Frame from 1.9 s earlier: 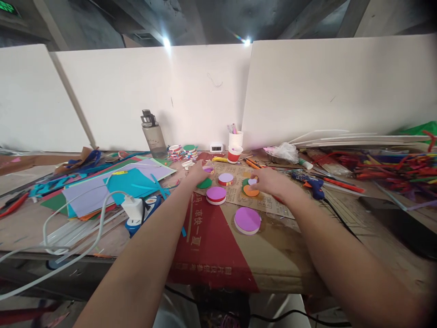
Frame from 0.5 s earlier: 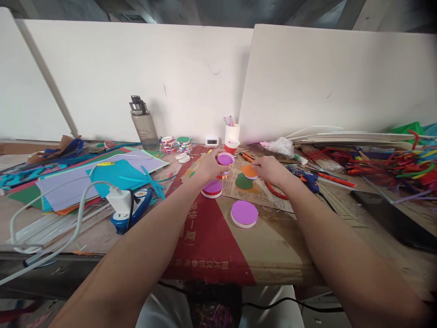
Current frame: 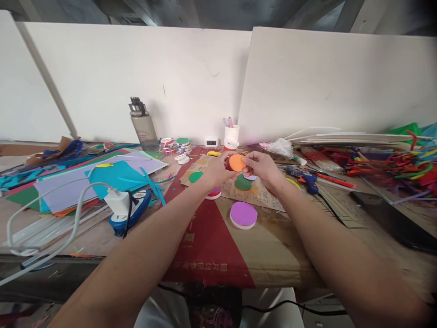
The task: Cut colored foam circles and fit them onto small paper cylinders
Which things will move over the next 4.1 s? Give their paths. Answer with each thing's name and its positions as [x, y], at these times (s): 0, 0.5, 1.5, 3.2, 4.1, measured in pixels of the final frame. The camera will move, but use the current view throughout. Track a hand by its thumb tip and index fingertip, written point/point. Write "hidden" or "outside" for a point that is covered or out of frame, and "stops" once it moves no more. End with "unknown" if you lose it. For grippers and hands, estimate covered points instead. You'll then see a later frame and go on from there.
small red paper cylinder with purple foam top: [228, 164] [230, 165] [230, 190] [230, 190] [251, 174]
orange foam circle: [237, 163] [243, 160] [233, 161] [215, 158] [229, 177]
scissors with red and yellow handles: [272, 185] [272, 185] [272, 185] [259, 169] [261, 170]
left hand: [237, 176]/[239, 156] [235, 175]/[235, 162] [243, 157]/[238, 161] [219, 158]/[218, 155] [231, 174]/[233, 173]
right hand: [241, 161]/[244, 161] [246, 157]/[250, 160] [238, 156]/[241, 161] [254, 174]/[251, 165] [252, 167]/[256, 164]

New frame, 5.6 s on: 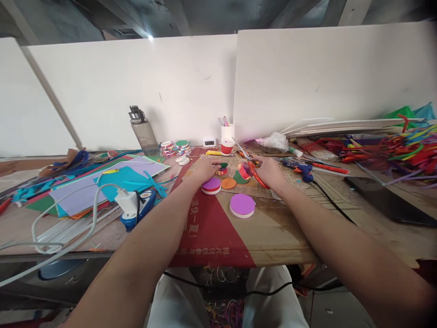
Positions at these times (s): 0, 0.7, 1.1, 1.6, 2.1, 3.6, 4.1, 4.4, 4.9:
small red paper cylinder with purple foam top: [245, 171] [245, 168] [243, 161] [227, 145] [208, 136] [223, 142] [223, 143] [220, 141] [225, 145]
two-sided lavender and green foam circle: [223, 165] [230, 183] stops
left hand: [219, 166]/[223, 165] [239, 160]/[241, 163] [249, 163]/[249, 153] [229, 149]/[225, 132] [214, 142]/[203, 124] [227, 150]/[225, 134] [225, 150]/[226, 137] [219, 143]/[221, 138] [221, 145]/[227, 144]
right hand: [245, 166]/[249, 162] [249, 164]/[250, 158] [245, 159]/[246, 154] [249, 164]/[247, 153] [248, 163]/[245, 158] [250, 166]/[247, 157] stops

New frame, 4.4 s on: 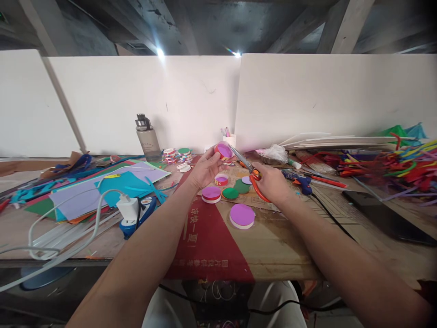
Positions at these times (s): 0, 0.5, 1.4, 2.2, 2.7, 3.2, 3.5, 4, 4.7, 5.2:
small red paper cylinder with purple foam top: [223, 151] [227, 155] [224, 156] [223, 159] [222, 155] [224, 159] [220, 158] [225, 162] [220, 158] [224, 162]
left hand: [222, 153]/[224, 149] [224, 156]/[229, 154] [217, 147]/[225, 154] [215, 146]/[232, 154] [211, 142]/[227, 148] [214, 144]/[230, 154] [209, 142]/[229, 153] [216, 146]/[230, 157] [208, 142]/[227, 156] [215, 145]/[230, 161]

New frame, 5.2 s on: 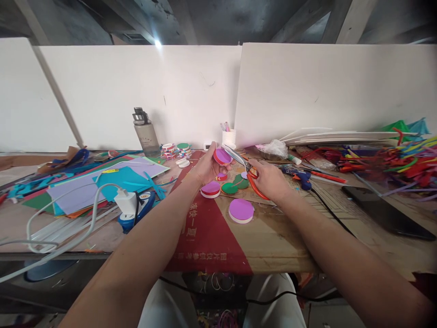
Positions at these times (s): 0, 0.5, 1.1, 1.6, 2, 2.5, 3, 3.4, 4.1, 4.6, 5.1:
small red paper cylinder with purple foam top: [223, 157] [220, 153] [220, 157] [222, 159] [220, 158] [227, 153] [226, 153] [219, 157] [211, 157] [215, 158] [209, 162]
two-sided lavender and green foam circle: [229, 189] [229, 189] [229, 189] [229, 189] [229, 189] [229, 189] [229, 189] [229, 189] [229, 189] [231, 174] [243, 177]
scissors with red and yellow handles: [248, 168] [248, 167] [247, 168] [248, 168] [247, 169] [255, 165] [256, 165] [258, 166] [267, 176] stops
left hand: [214, 139]/[229, 156] [206, 136]/[225, 149] [208, 138]/[226, 154] [215, 140]/[226, 157] [215, 140]/[227, 155] [221, 143]/[229, 148] [221, 150]/[227, 140] [224, 153]/[221, 147] [215, 156]/[214, 150] [220, 161]/[218, 154] [212, 164]/[209, 156]
right hand: [250, 174]/[247, 163] [250, 173]/[248, 165] [250, 174]/[247, 166] [249, 174]/[247, 164] [250, 174]/[246, 164] [252, 169]/[250, 164] [251, 169]/[249, 161] [256, 171]/[258, 165] [238, 182]/[233, 180] [236, 183]/[233, 185] [248, 171]/[246, 178]

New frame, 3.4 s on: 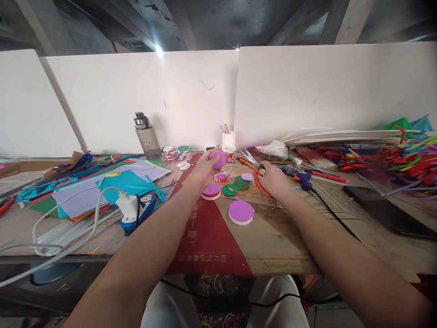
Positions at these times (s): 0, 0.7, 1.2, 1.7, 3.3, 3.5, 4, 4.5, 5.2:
small red paper cylinder with purple foam top: [218, 159] [210, 160] [214, 161] [209, 164] [211, 172] [210, 173] [209, 173] [208, 174] hidden
small red paper cylinder with purple foam end: [221, 178] [221, 178] [221, 178] [221, 178] [221, 178] [221, 178] [221, 175] [205, 148] [221, 155]
two-sided lavender and green foam circle: [229, 190] [229, 190] [230, 175] [243, 178] [246, 185] stops
scissors with red and yellow handles: [257, 168] [265, 178] [265, 178] [265, 178] [265, 178] [265, 178] [264, 180] [264, 179] [245, 169]
left hand: [223, 155]/[221, 149] [215, 158]/[214, 152] [219, 163]/[217, 156] [212, 166]/[209, 158] [210, 167]/[213, 160] [217, 167]/[219, 167] [223, 176]/[222, 165] [205, 147]/[202, 145] [231, 160]/[220, 149]
right hand: [256, 172]/[258, 167] [238, 184]/[233, 182] [236, 185]/[233, 187] [248, 173]/[246, 180] [241, 228]/[237, 234] [256, 172]/[258, 176] [267, 185]/[267, 183] [263, 186]/[269, 174] [246, 177]/[244, 169]

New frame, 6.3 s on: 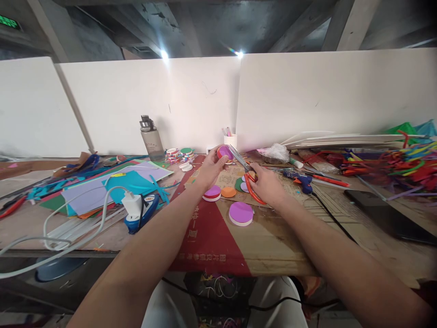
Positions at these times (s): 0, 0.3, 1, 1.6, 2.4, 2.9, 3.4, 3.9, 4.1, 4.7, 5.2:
small red paper cylinder with purple foam end: [225, 153] [224, 154] [224, 157] [223, 157] [221, 161] stops
left hand: [230, 155]/[227, 147] [225, 153]/[224, 153] [223, 153]/[222, 158] [212, 141]/[228, 152] [211, 144]/[231, 159] [205, 143]/[226, 154] [211, 145]/[229, 160] [203, 143]/[227, 159] [204, 143]/[225, 155] [209, 144]/[230, 160] [206, 144]/[227, 157]

